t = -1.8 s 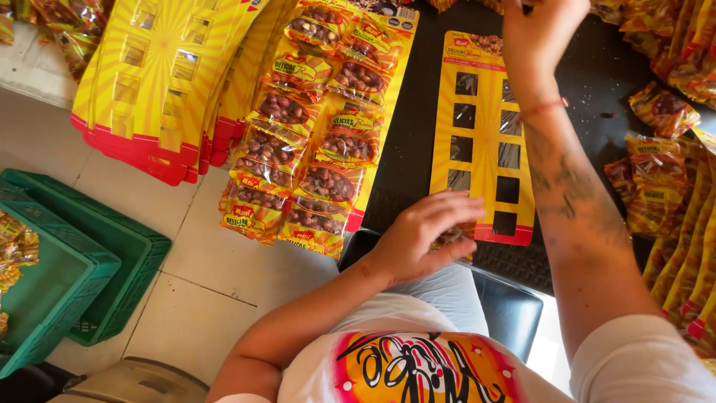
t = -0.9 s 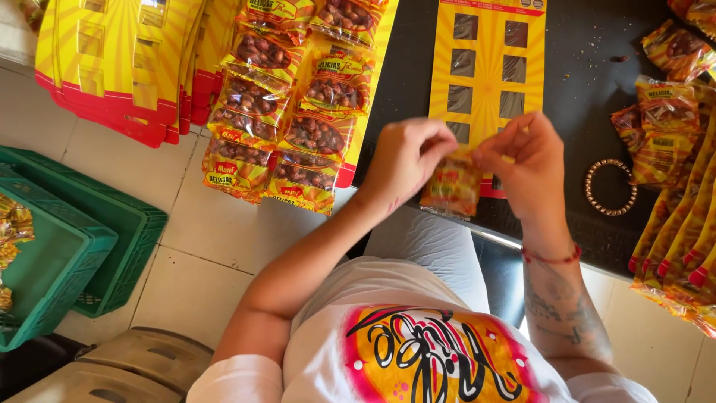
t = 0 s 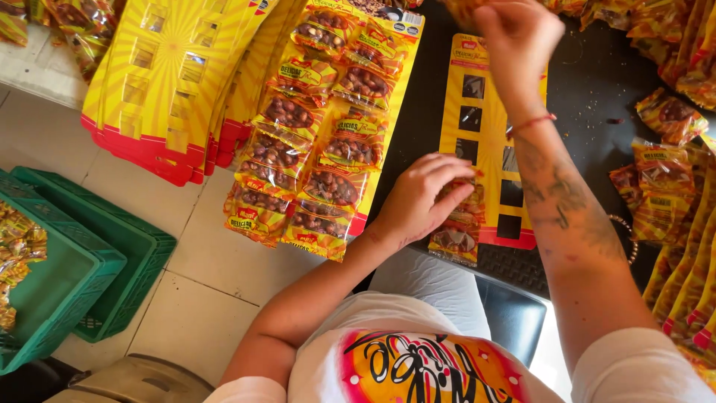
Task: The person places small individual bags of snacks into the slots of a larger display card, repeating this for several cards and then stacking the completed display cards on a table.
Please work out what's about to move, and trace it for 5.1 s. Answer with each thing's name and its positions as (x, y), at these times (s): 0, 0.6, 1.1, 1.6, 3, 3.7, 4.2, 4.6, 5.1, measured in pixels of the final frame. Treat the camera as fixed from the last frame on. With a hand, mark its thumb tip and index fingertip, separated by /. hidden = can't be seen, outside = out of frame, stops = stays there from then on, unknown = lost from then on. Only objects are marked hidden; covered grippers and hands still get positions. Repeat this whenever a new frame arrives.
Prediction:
small orange snack bag: (464, 11) (487, 195) (471, 169) stops
small orange snack bag: hidden hidden hidden hidden hidden outside (510, 108) (489, 138) (476, 92)
left hand: (472, 188)/(473, 174) (499, 228)/(490, 161) (465, 135)/(460, 142) (506, 150)/(480, 156) (471, 91)/(465, 109) (500, 137)/(481, 116) (492, 109)/(490, 83) (492, 111)/(491, 111) (453, 97)/(460, 77)
right hand: (480, 14)/(482, 21) (509, 175)/(557, 148) (488, 143)/(518, 115) (541, 48)/(546, 9) (495, 108)/(512, 95) (533, 21)/(544, 10) (536, 105)/(552, 90) (502, 118)/(506, 107) (479, 70)/(506, 54)

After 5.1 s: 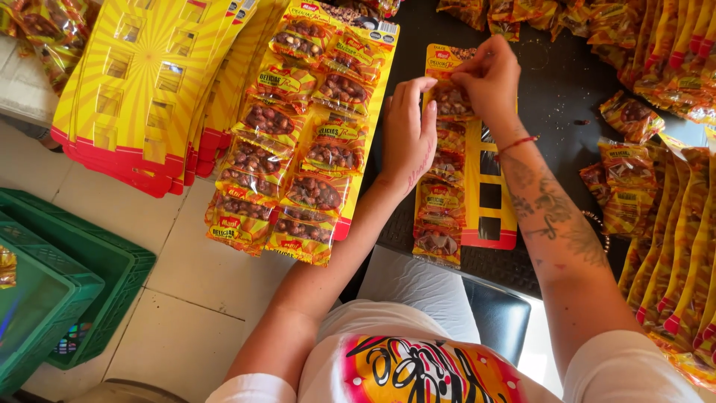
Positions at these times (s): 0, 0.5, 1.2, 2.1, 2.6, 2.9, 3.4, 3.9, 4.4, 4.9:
small orange snack bag: hidden outside (577, 44) (494, 266) (503, 232) (488, 245) stops
small orange snack bag: hidden hidden hidden hidden hidden hidden (617, 111) (510, 245) (500, 194) (492, 201)
left hand: (429, 102)/(436, 83) (453, 111)/(452, 97) (464, 123)/(465, 116) (504, 251)/(501, 247) (518, 258)/(515, 222) (516, 281)/(509, 230) (549, 186)/(536, 134) (525, 246)/(516, 222) (485, 163)/(490, 161) (509, 172)/(498, 164)
right hand: (454, 77)/(478, 62) (521, 16)/(528, 10) (607, 26)/(617, 53) (511, 253)/(513, 251) (533, 169)/(540, 170) (578, 77)/(583, 63) (635, 114)/(656, 107) (531, 226)/(533, 225) (511, 159)/(510, 156) (508, 22)/outside

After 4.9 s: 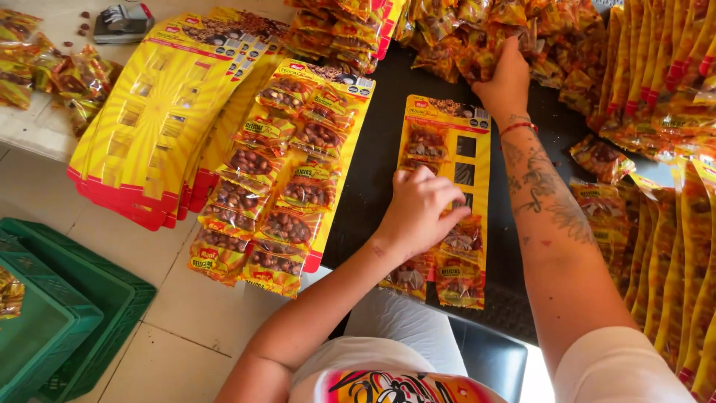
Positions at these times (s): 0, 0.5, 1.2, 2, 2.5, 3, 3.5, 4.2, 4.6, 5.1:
small orange snack bag: (481, 62) (502, 146) (465, 239) (461, 211) stops
small orange snack bag: hidden hidden hidden (475, 64) (468, 132) (485, 178) (466, 184) stops
small orange snack bag: hidden hidden hidden hidden hidden hidden hidden (498, 107) (477, 133) (471, 153)
left hand: (472, 211)/(462, 203) (474, 141)/(472, 135) (468, 214)/(467, 212) (488, 177)/(471, 179) (468, 119)/(467, 124) (447, 121)/(436, 146) (436, 112)/(431, 139) (461, 135)/(453, 101) (479, 148)/(471, 118) (469, 139)/(457, 109)
right hand: (477, 77)/(499, 57) (493, 172)/(511, 144) (492, 224)/(496, 214) (474, 89)/(487, 71) (476, 138)/(472, 134) (501, 147)/(499, 149) (483, 131)/(484, 135) (512, 110)/(523, 110) (481, 110)/(486, 108) (472, 156)/(478, 128)

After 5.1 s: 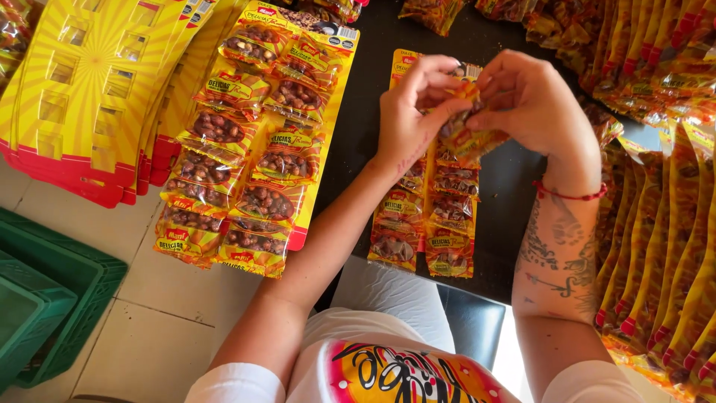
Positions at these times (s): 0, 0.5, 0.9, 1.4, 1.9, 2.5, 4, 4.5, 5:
yellow slotted display card: (430, 151) (430, 151) (430, 151) (430, 151) (432, 312) (277, 140) (251, 131) stops
yellow slotted display card: hidden hidden hidden hidden hidden hidden hidden (65, 86) (642, 260)
yellow slotted display card: hidden hidden hidden hidden hidden hidden hidden outside (538, 181)
small orange snack bag: (393, 247) (393, 247) (393, 247) (393, 247) (321, 241) (212, 232) (165, 236) stops
small orange snack bag: (399, 208) (399, 208) (399, 208) (399, 208) (398, 334) (223, 171) (184, 178) stops
small orange snack bag: (411, 176) (411, 176) (411, 176) (411, 176) (398, 285) (233, 130) (201, 125) stops
small orange snack bag: (404, 156) (404, 156) (404, 156) (404, 156) (382, 287) (229, 104) (221, 85) stops
small orange snack bag: (413, 113) (413, 113) (413, 113) (413, 113) (398, 238) (251, 59) (239, 41) stops
small orange snack bag: (450, 253) (450, 253) (450, 253) (450, 253) outside (275, 250) (246, 252) stops
small orange snack bag: (452, 209) (452, 209) (452, 209) (452, 209) (452, 364) (289, 197) (263, 193) stops
small orange snack bag: (455, 180) (455, 180) (455, 180) (455, 180) (456, 322) (300, 162) (280, 151) stops
small orange snack bag: (457, 153) (457, 153) (457, 153) (457, 153) (473, 272) (319, 117) (293, 106) stops
small orange snack bag: (470, 121) (457, 116) (458, 122) (458, 122) (481, 256) (327, 80) hidden hidden (315, 61)
left hand: (470, 105)/(458, 69) (436, 73)/(429, 61) (443, 86)/(441, 78) (400, 271)/(413, 260) outside (176, 256)/(185, 246) unknown
right hand: (469, 123)/(478, 92) (481, 97)/(479, 92) (475, 84)/(474, 60) (491, 232)/(488, 249) (468, 315)/(478, 264) (302, 145)/(340, 111) (181, 35)/(165, 10) (120, 282)/(29, 62) (496, 233)/(516, 220)

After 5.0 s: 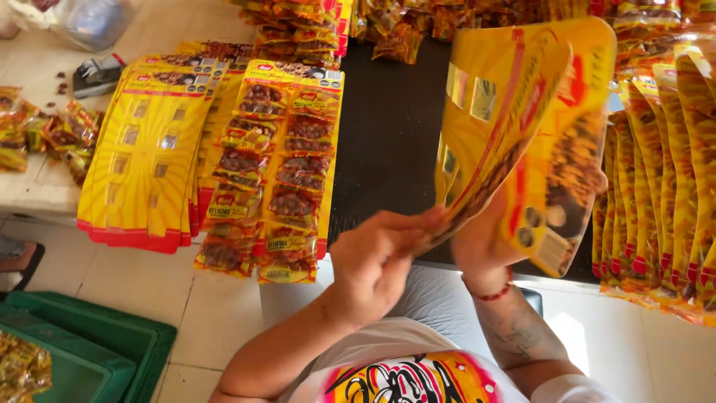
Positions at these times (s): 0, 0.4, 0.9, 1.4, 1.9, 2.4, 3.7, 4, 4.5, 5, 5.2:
yellow slotted display card: (548, 151) (543, 137) (438, 174) (415, 158) stops
yellow slotted display card: (498, 140) (152, 118) (69, 110) (130, 145) stops
small orange snack bag: hidden hidden hidden (394, 39) (468, 100) (431, 243) (402, 232) (408, 247) stops
small orange snack bag: hidden hidden hidden hidden hidden hidden hidden (420, 77) (392, 210) (401, 193) (402, 197)
left hand: (412, 236)/(412, 231) outside (97, 166)/(109, 158) (215, 257)/(225, 259) (430, 266)/(430, 223) (424, 249)/(417, 231) (432, 271)/(420, 228) (403, 183)/(393, 154) (403, 214)/(391, 193) (429, 220)/(427, 189) (436, 229)/(427, 191)
right hand: (487, 199)/(499, 182) (652, 187)/(689, 183) (490, 126)/(495, 112) (413, 65)/(398, 53) (484, 98)/(489, 95) (442, 245)/(449, 221) (396, 62)/(404, 56) (439, 83)/(441, 65) (427, 201)/(430, 204) (472, 129)/(480, 127) (530, 107)/(559, 91)

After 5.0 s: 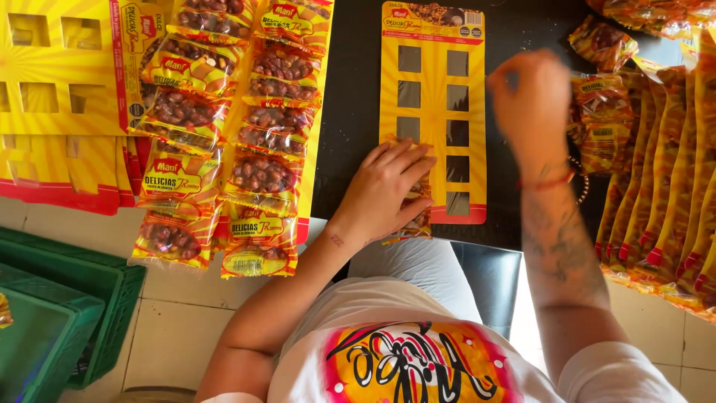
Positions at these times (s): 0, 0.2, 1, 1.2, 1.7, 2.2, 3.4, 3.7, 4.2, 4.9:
small orange snack bag: (603, 43) (595, 32) (437, 172) (424, 192) (416, 139) (415, 153) stops
small orange snack bag: hidden hidden hidden hidden hidden outside (414, 98) (418, 115) stops
small orange snack bag: hidden hidden hidden hidden hidden hidden outside outside (450, 13) (419, 69)
left hand: (435, 199)/(437, 161) (444, 213)/(437, 163) (455, 191)/(437, 142) (425, 161)/(423, 167) (419, 106)/(411, 100) (431, 123)/(420, 115) (427, 82)/(418, 73) (446, 95)/(422, 99) (433, 63)/(412, 21) (398, 82)/(400, 70)
right hand: (495, 79)/(505, 77) (564, 51)/(604, 32) (462, 165)/(465, 161) (438, 170)/(440, 162) (432, 48)/(427, 40) outside (427, 62)/(430, 59) outside (432, 14)/outside (418, 49)/(425, 42)

